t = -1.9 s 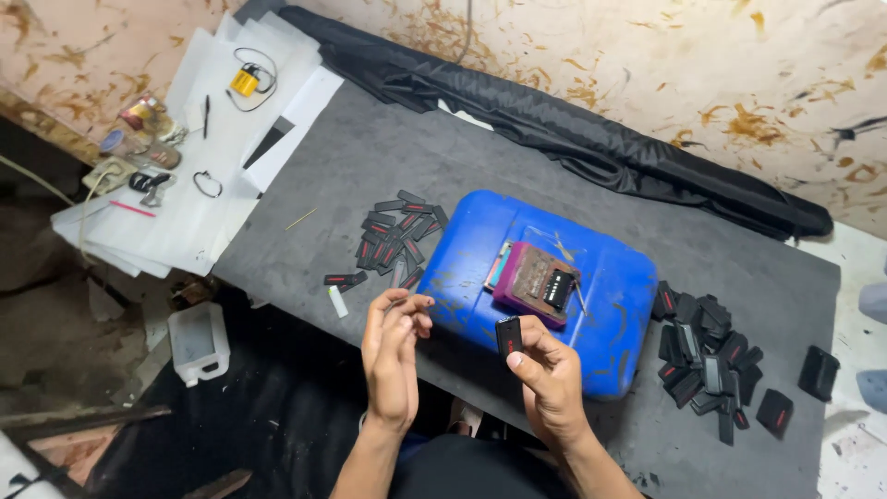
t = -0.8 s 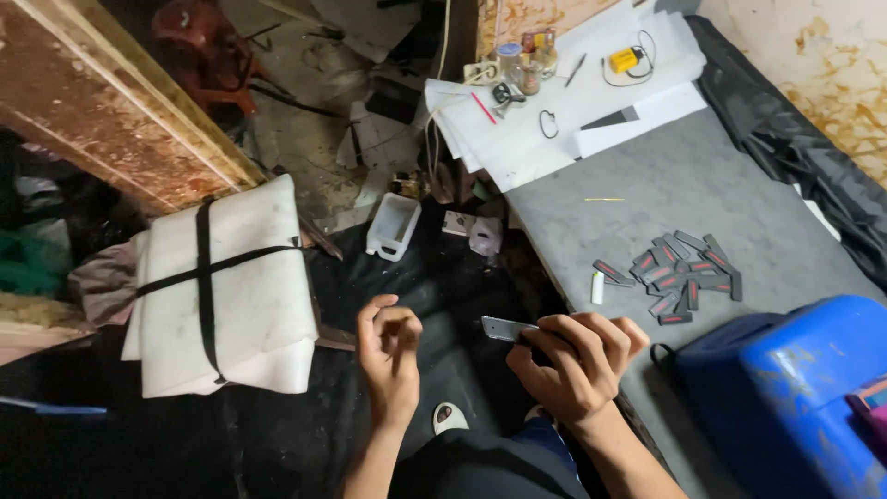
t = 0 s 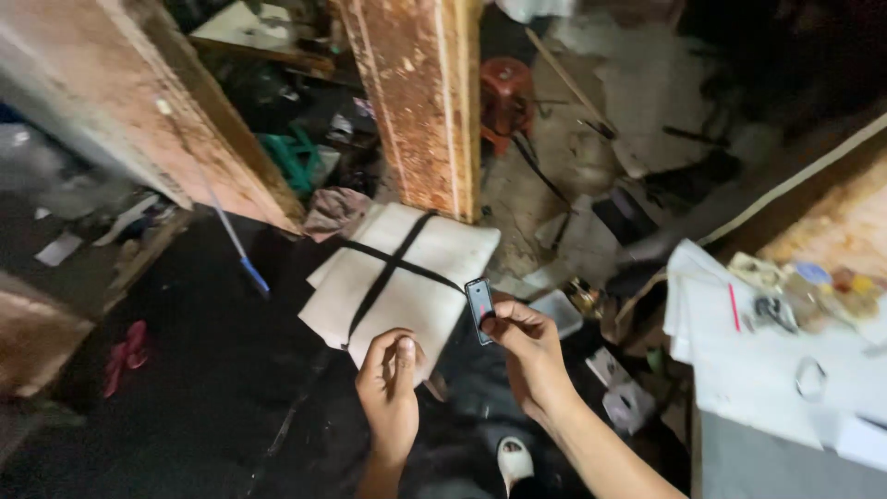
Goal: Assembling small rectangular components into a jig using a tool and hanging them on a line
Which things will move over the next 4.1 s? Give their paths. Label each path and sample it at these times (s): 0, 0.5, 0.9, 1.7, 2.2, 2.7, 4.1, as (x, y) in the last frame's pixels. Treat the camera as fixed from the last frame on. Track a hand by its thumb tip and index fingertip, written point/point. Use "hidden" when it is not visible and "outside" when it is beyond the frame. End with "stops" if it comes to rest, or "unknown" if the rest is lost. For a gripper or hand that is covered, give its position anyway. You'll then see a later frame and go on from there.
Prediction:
black rectangular tag with red lettering: (481, 310) (336, 174) outside outside outside outside outside
left hand: (405, 343)/(413, 339) (239, 248)/(246, 242) outside unknown
right hand: (485, 324)/(490, 325) (346, 187)/(341, 179) outside outside outside outside outside

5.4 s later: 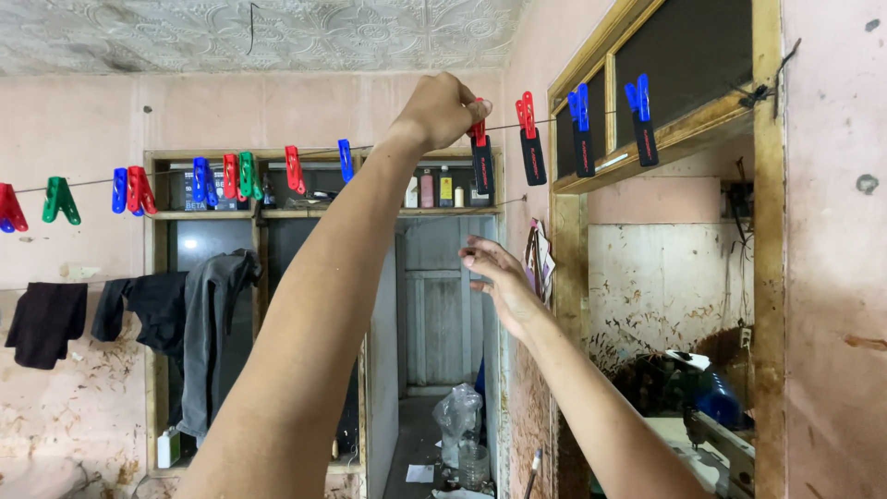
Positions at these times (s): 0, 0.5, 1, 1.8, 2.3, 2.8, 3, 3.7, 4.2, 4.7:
left hand: (490, 103)/(480, 125) (442, 63)/(441, 80) outside unknown
right hand: (464, 262)/(463, 243) (488, 255)/(485, 245) (506, 482)/(499, 491) unknown

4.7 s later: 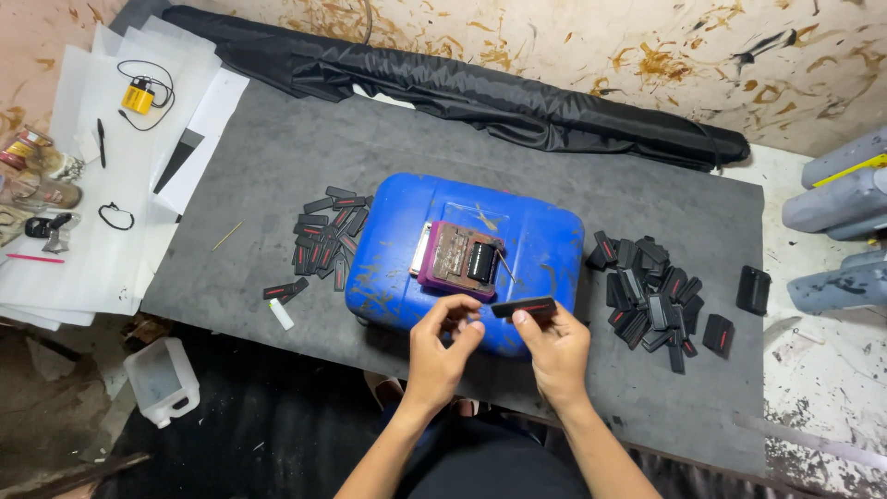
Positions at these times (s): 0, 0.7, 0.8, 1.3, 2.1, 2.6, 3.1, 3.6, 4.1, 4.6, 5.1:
black rectangular tag with gray back: (524, 308) (493, 254) (490, 255) (496, 264) (488, 263) (481, 262) (494, 268) (506, 274) (505, 274) (516, 303) (522, 312)
left hand: (479, 323)/(478, 309) (407, 307)/(409, 301) (406, 306)/(408, 300) (411, 303)/(413, 299) (413, 303)/(416, 297) (410, 302)/(412, 298) (415, 301)/(417, 297) (416, 299)/(420, 295) (410, 305)/(416, 297) (505, 309)/(501, 287) (503, 318)/(496, 298)
right hand: (519, 312)/(521, 309) (491, 258)/(491, 261) (487, 258)/(488, 262) (494, 265)/(496, 267) (490, 265)/(494, 265) (484, 264)/(489, 265) (497, 268)/(503, 269) (512, 274)/(518, 275) (517, 272)/(528, 279) (525, 300)/(530, 301) (519, 310)/(524, 311)

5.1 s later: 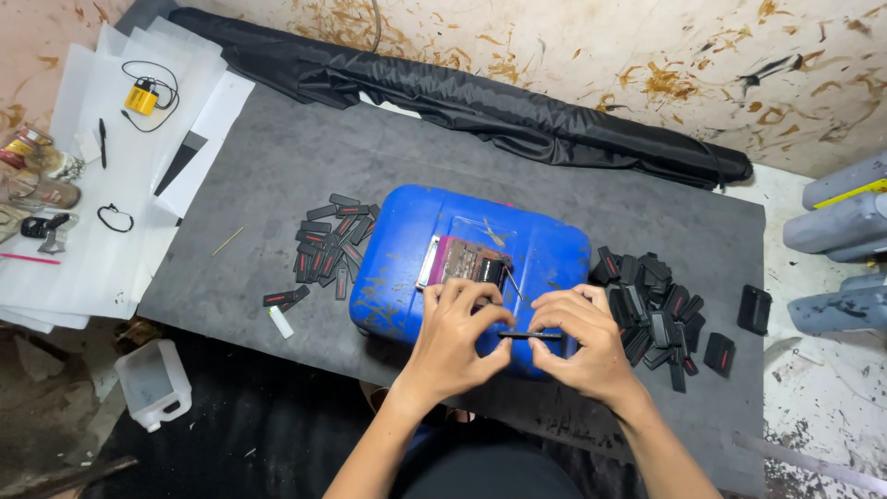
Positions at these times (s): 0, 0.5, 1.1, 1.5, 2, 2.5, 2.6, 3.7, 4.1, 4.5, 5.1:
black rectangular tag with gray back: (529, 334) (504, 281) (504, 286) (516, 292) (518, 292) (517, 292) (517, 293) (527, 293) (492, 271) stops
left hand: (511, 341)/(504, 320) (411, 323)/(408, 308) (412, 320)/(410, 309) (417, 321)/(415, 310) (419, 326)/(416, 314) (416, 328)/(415, 316) (416, 328)/(415, 315) (471, 325)/(466, 301) (406, 326)/(399, 310) (408, 325)/(402, 310) (411, 327)/(408, 309)
right hand: (527, 333)/(533, 335) (503, 282)/(511, 283) (503, 286)/(510, 289) (516, 290)/(522, 293) (521, 292)/(527, 294) (524, 290)/(528, 290) (524, 289)/(529, 290) (521, 298)/(528, 295) (488, 275)/(497, 272) (495, 275)/(502, 274) (502, 278)/(506, 276)

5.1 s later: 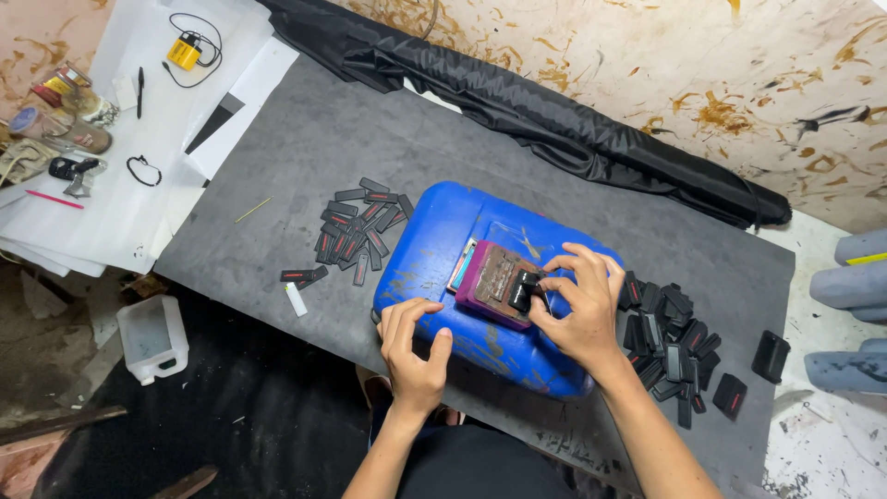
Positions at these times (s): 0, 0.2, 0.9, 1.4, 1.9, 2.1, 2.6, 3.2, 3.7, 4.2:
black rectangular tag with gray back: (535, 286) (528, 287) (547, 302) (549, 304) (619, 356) (610, 360) (559, 365) (496, 351) (512, 384) (519, 387)
thin stained applicator stick: (546, 298) (546, 298) (546, 298) (546, 298) (546, 298) (546, 298) (546, 298) (546, 298) (577, 338) (551, 365)
left hand: (443, 332)/(442, 312) (447, 332)/(444, 314) (443, 330)/(441, 311) (444, 330)/(440, 311) (543, 379)/(539, 341) (595, 397)/(584, 358) (551, 363)/(546, 360) (488, 337)/(492, 334) (511, 364)/(506, 376) (521, 364)/(517, 375)
right hand: (538, 293)/(544, 293) (534, 294)/(540, 293) (551, 306)/(558, 304) (555, 311)/(564, 309) (620, 364)/(609, 360) (611, 367)/(599, 363) (554, 373)/(552, 365) (545, 312)/(553, 301) (575, 352)/(575, 341) (560, 372)/(554, 362)

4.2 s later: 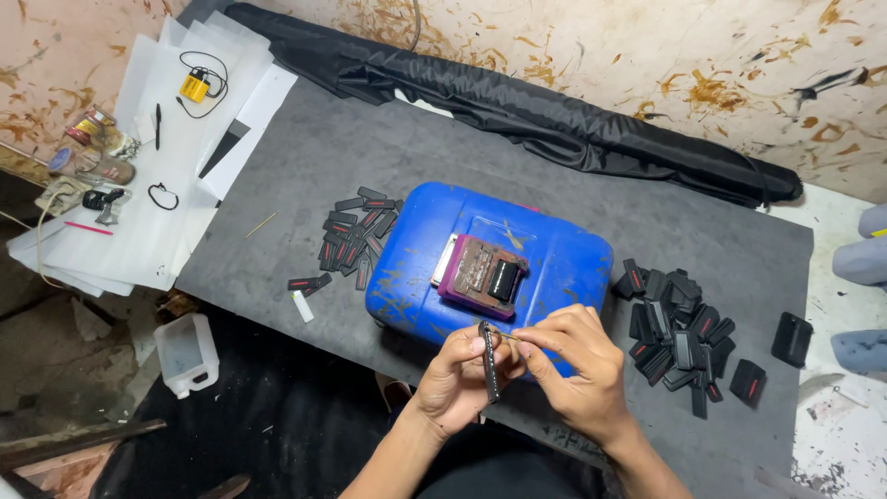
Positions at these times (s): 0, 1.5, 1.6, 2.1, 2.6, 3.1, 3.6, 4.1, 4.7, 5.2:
black rectangular tag with gray back: (489, 363) (487, 326) (487, 326) (482, 333) (483, 332) (480, 331) (478, 332) (478, 332) (478, 325) (472, 327)
thin stained applicator stick: (510, 337) (496, 353) (495, 352) (527, 311) (510, 337) (503, 344) (488, 361) (506, 339) (498, 344) (502, 359)
left hand: (489, 341)/(489, 353) (487, 328)/(476, 335) (483, 330)/(474, 338) (482, 334)/(470, 344) (482, 332)/(472, 341) (480, 332)/(469, 342) (479, 334)/(467, 346) (479, 334)/(467, 346) (478, 328)/(467, 339) (474, 322)/(468, 323)
right hand: (521, 344)/(517, 336) (510, 363)/(507, 357) (510, 361)/(508, 355) (539, 327)/(534, 324) (522, 347)/(518, 344) (514, 356)/(511, 354) (505, 370)/(501, 363) (518, 351)/(514, 346) (509, 357)/(506, 350) (519, 366)/(516, 360)

